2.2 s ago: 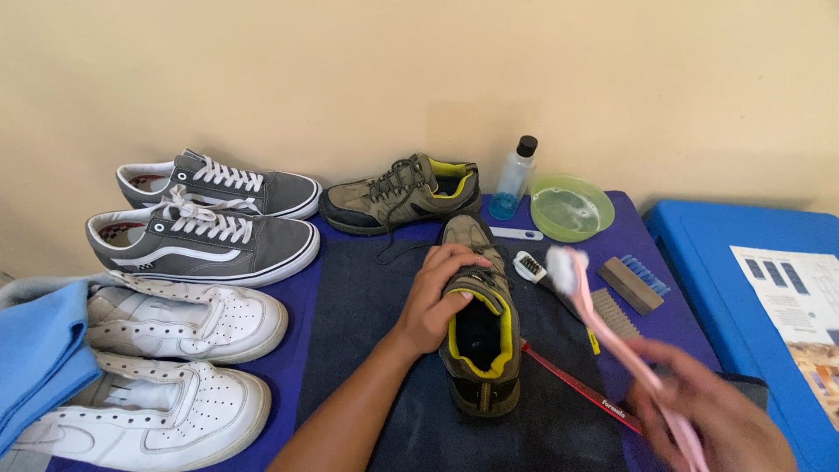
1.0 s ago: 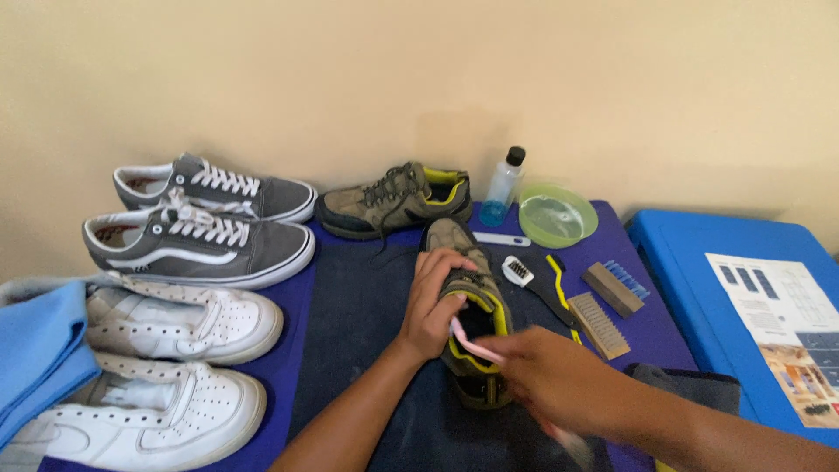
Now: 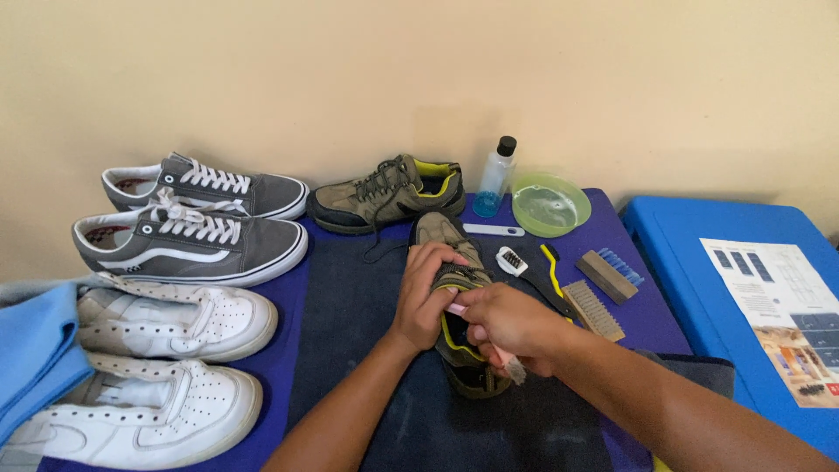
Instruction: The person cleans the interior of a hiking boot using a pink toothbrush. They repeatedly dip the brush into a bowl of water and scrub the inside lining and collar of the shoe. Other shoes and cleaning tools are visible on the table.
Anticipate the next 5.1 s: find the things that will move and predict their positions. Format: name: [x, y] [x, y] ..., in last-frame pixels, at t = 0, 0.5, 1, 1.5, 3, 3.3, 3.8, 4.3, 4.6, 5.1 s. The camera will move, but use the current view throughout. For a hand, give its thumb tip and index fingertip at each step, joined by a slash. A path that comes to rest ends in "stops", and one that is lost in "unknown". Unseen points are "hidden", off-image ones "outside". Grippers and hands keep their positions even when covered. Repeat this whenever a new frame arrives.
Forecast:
pink long-handled brush: [469, 319] [482, 329] [505, 348] [521, 370] [484, 311] [487, 338] [483, 318] [474, 307] [480, 318] [481, 312]
right hand: [463, 317]/[445, 306] [476, 330]/[447, 330] [484, 340]/[453, 349] [537, 381]/[491, 371] [509, 348]/[488, 307] [502, 373]/[483, 331] [484, 337]/[477, 306] [471, 317]/[469, 296] [482, 344]/[473, 309] [478, 324]/[472, 298]

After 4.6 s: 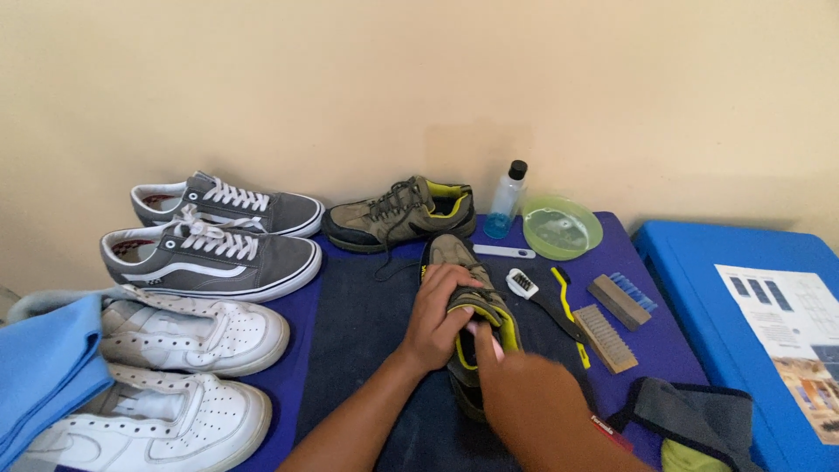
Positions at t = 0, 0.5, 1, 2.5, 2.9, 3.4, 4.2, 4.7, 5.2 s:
pink long-handled brush: [488, 338] [489, 331] [487, 370] [493, 366] [495, 370] [487, 319] [488, 332] [493, 345] [482, 367]
right hand: [490, 364]/[481, 328] [486, 344]/[480, 317] [499, 416]/[483, 363] [508, 405]/[493, 360] [511, 408]/[496, 362] [484, 336]/[481, 311] [487, 347]/[480, 322] [490, 368]/[488, 334] [487, 404]/[482, 359]

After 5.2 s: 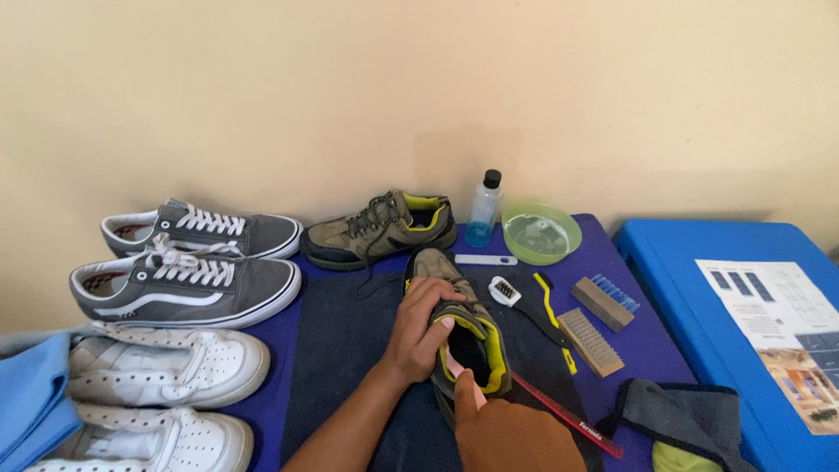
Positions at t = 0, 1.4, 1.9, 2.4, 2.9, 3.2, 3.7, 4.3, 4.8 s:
pink long-handled brush: [468, 382] [472, 344] [652, 278] [591, 253] [609, 258] [602, 266] [560, 396] [491, 398] [498, 388]
right hand: [474, 420]/[468, 373] [474, 364]/[468, 337] [715, 319]/[689, 285] [601, 271]/[596, 248] [628, 285]/[616, 269] [638, 306]/[624, 280] outside/[634, 435] [522, 447]/[479, 377] [528, 449]/[507, 386]

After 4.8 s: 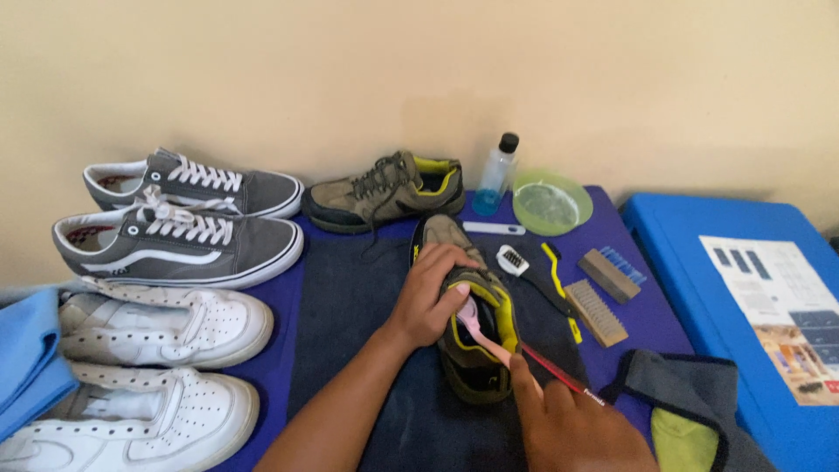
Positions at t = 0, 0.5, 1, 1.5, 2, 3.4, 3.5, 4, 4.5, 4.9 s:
pink long-handled brush: [506, 358] [495, 331] [509, 350] [503, 347] [490, 298] [509, 361] [496, 326] [489, 314] [504, 335] [509, 344]
right hand: [535, 417]/[515, 356] [508, 366]/[482, 317] [547, 405]/[500, 338] [522, 383]/[513, 358] [498, 318]/[488, 297] [534, 391]/[519, 356] [502, 357]/[483, 318] [489, 332]/[478, 302] [529, 379]/[507, 345] [529, 385]/[509, 341]

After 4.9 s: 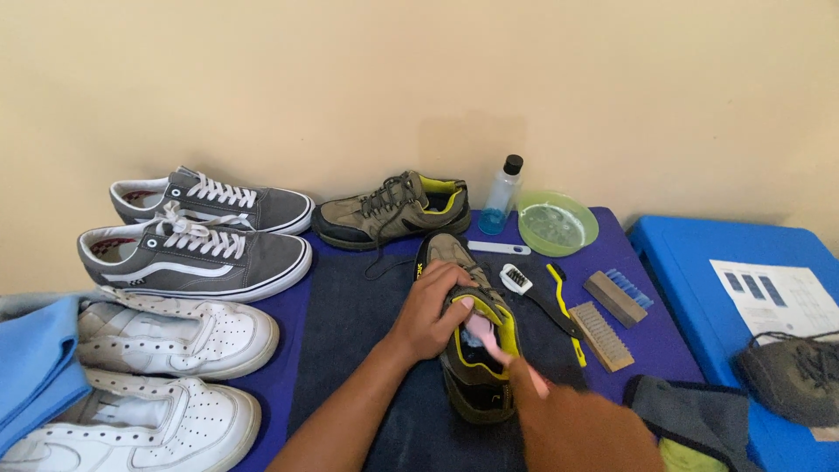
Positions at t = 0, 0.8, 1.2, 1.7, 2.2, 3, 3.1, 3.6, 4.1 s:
pink long-handled brush: [509, 361] [498, 329] [492, 323] [514, 378] [657, 232] [586, 252] [595, 242] [605, 248] [571, 257]
left hand: [470, 298]/[473, 290] [469, 297]/[474, 288] [468, 297]/[473, 286] [468, 297]/[471, 286] [486, 309]/[483, 293] [487, 297]/[473, 289] [485, 290]/[470, 283] [479, 287]/[471, 290] [472, 319]/[467, 282]
right hand: [528, 402]/[509, 357] [497, 349]/[481, 319] [489, 340]/[483, 313] [535, 401]/[494, 366] [680, 278]/[664, 264] [607, 280]/[598, 258] [609, 283]/[604, 260] [603, 295]/[595, 280] [497, 327]/[530, 310]

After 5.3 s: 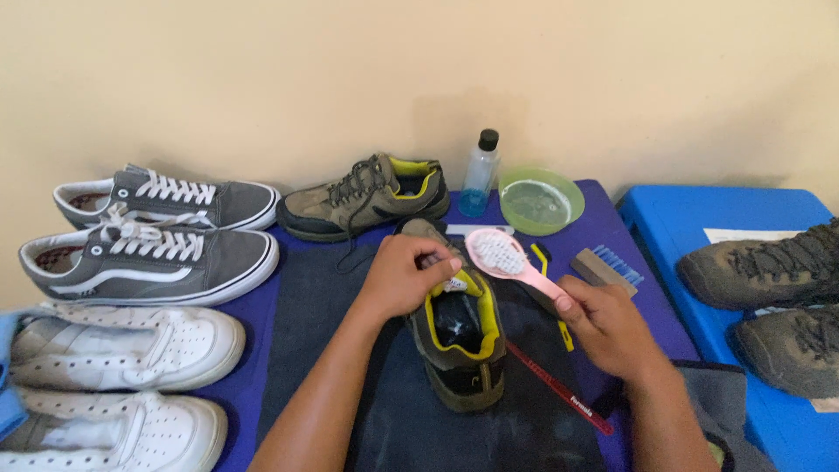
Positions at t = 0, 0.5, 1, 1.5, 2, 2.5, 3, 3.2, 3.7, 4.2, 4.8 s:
pink long-handled brush: [544, 285] [530, 310] [597, 214] [599, 218] [596, 223] [605, 229] [528, 320] [527, 323] [517, 318] [508, 316] [499, 306]
left hand: [456, 266]/[453, 268] [461, 273]/[457, 274] [464, 273]/[458, 278] [458, 277]/[458, 274] [457, 278]/[458, 274] [461, 271]/[460, 277] [463, 271]/[459, 282] [463, 272]/[461, 282] [461, 276]/[460, 283] [461, 278]/[458, 285] [446, 277]/[433, 299]
right hand: [556, 293]/[560, 312] [574, 308]/[592, 276] [604, 232]/[622, 246] [609, 234]/[616, 258] [603, 255]/[610, 279] [607, 269]/[607, 298] [590, 331]/[566, 304] [592, 328]/[584, 322] [563, 320]/[571, 324] [537, 321]/[551, 330] [546, 300]/[555, 304]

